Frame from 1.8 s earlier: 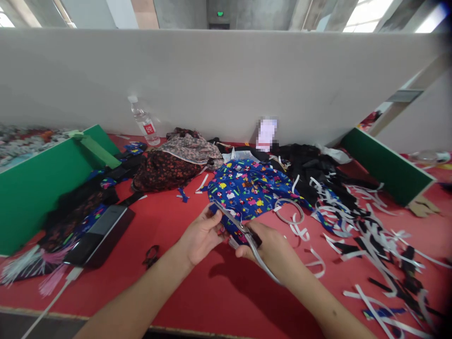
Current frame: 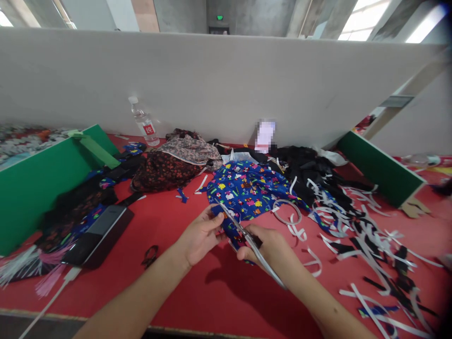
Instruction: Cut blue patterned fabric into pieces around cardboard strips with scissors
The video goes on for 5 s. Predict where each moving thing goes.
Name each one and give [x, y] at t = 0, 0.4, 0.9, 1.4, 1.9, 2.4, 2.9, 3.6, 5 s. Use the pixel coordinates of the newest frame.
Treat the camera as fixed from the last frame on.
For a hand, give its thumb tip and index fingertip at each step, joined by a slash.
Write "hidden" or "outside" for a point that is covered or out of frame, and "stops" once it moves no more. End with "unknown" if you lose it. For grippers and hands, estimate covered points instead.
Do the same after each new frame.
large metal scissors: [246, 236] [266, 213] [274, 214] [276, 219] stops
narrow blue patterned fabric piece: [233, 231] [224, 225] [188, 227] [194, 235] [202, 221] [212, 228] [210, 212] [211, 198] outside
left hand: [225, 215]/[224, 211] [211, 201]/[210, 199] [179, 190]/[193, 195] [188, 195]/[192, 202] [193, 190]/[210, 186] [214, 202]/[223, 199] [220, 211]/[232, 220] [218, 206]/[219, 204] outside/[20, 186]
right hand: [234, 251]/[249, 247] [258, 222]/[262, 217] [279, 224]/[279, 216] [207, 242]/[208, 244] [208, 239]/[213, 243] [216, 227]/[216, 241] [221, 222]/[212, 233] [226, 219]/[222, 217] [210, 250]/[202, 254]

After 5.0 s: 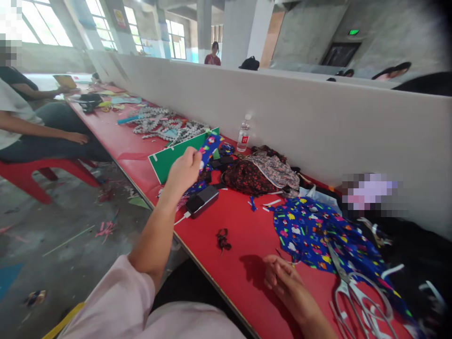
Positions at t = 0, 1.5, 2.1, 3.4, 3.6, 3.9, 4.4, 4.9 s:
large metal scissors: [350, 287] [350, 287] [375, 290] [341, 282] [340, 281] [345, 279] [331, 267] [364, 268]
narrow blue patterned fabric piece: [208, 151] [199, 188] stops
left hand: [201, 155]/[200, 159] [303, 264]/[308, 263] [296, 248]/[295, 252] [294, 267]/[301, 265] [269, 241]/[267, 243] [260, 222]/[259, 224] [259, 227]/[258, 229] outside/[357, 334]
right hand: [275, 264]/[264, 261] [356, 306]/[357, 290] [381, 309]/[381, 294] [333, 291]/[347, 282] [333, 291]/[347, 283] [345, 296]/[353, 282] [327, 277]/[335, 267] [363, 283]/[370, 268]

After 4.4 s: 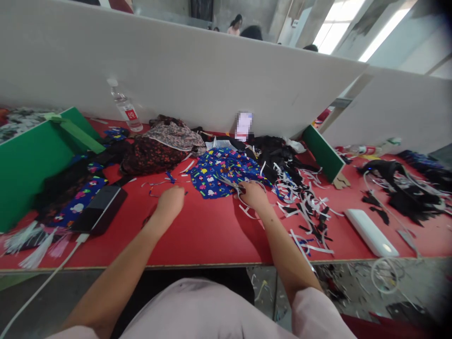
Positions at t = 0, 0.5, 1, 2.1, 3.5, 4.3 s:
large metal scissors: [237, 187] [249, 176] [241, 182] [239, 186] [233, 194] [234, 193]
small clear plastic bag: [220, 145] [220, 145] [220, 145] [220, 145] [220, 145] [209, 129]
left hand: [181, 195]/[183, 197] [249, 223]/[254, 213] [179, 211]/[180, 200] [182, 167]/[186, 168] [212, 150]/[211, 146] [210, 117]/[209, 117]
right hand: [237, 195]/[239, 186] [251, 185]/[252, 174] [247, 189]/[245, 178] [245, 193]/[243, 182] [232, 201]/[237, 194] [233, 202]/[237, 193]

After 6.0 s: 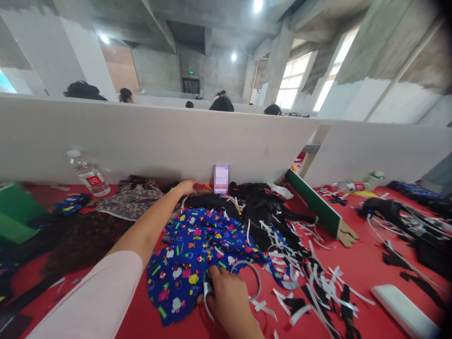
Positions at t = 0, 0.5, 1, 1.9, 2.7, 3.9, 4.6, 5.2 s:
large metal scissors: [209, 284] [208, 283] [208, 289] [211, 296] [230, 293] [211, 296] [219, 276] [212, 285]
brown cardboard strip: [202, 187] [179, 188] [137, 203] [174, 247] [110, 273] outside [182, 302] [195, 315]
small blue patterned fabric piece: hidden hidden hidden hidden [142, 303] outside [188, 319] [200, 318]
left hand: [200, 187]/[200, 185] [172, 189]/[174, 195] [134, 211]/[142, 213] [174, 253]/[174, 258] [98, 300]/[120, 281] outside [188, 315]/[196, 290] [195, 307]/[202, 288]
right hand: [211, 292]/[212, 278] [207, 295]/[210, 279] [204, 301]/[209, 278] [215, 315]/[213, 289] [226, 315]/[221, 286] [207, 319]/[206, 288] [204, 289]/[212, 265] [197, 301]/[206, 274]

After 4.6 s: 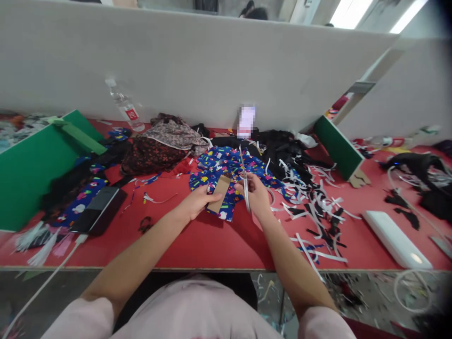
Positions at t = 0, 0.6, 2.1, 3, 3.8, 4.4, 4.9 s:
large metal scissors: [246, 183] [241, 186] [230, 194] [229, 197] stops
brown cardboard strip: [219, 193] [228, 200] [206, 183] [202, 185] stops
left hand: [226, 196]/[227, 190] [230, 194]/[231, 190] [209, 183]/[213, 184] [210, 187]/[212, 190] [210, 187]/[210, 192] [213, 190]/[216, 197] [212, 191]/[214, 198]
right hand: [235, 187]/[240, 177] [230, 192]/[235, 181] [223, 204]/[225, 187] [224, 207]/[225, 196] [223, 207]/[227, 201] [220, 209]/[225, 197] [221, 209]/[227, 203]

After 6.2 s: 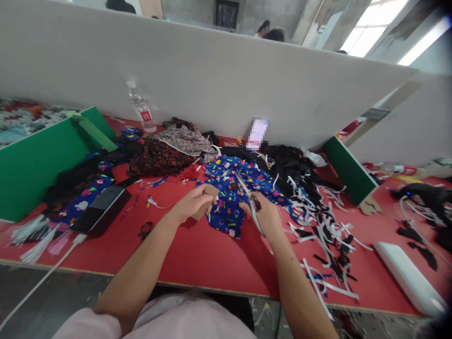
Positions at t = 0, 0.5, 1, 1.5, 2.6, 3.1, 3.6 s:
large metal scissors: [251, 199] [252, 198] [246, 209] [259, 199] [263, 198] [257, 201] [234, 212]
brown cardboard strip: [205, 202] [223, 205] [220, 211] [202, 195] [230, 217] [221, 209] [219, 212]
small blue patterned fabric piece: [227, 215] [229, 221] [237, 229] [250, 217] [237, 227] [229, 219] [225, 223]
left hand: [214, 197]/[215, 198] [228, 206]/[223, 208] [230, 211]/[230, 211] [211, 187]/[213, 185] [231, 200]/[237, 206] [224, 198]/[234, 205] [223, 201]/[230, 212]
right hand: [241, 205]/[247, 197] [248, 205]/[249, 193] [237, 222]/[232, 206] [250, 210]/[246, 200] [248, 211]/[248, 199] [244, 203]/[251, 191] [238, 212]/[230, 207]

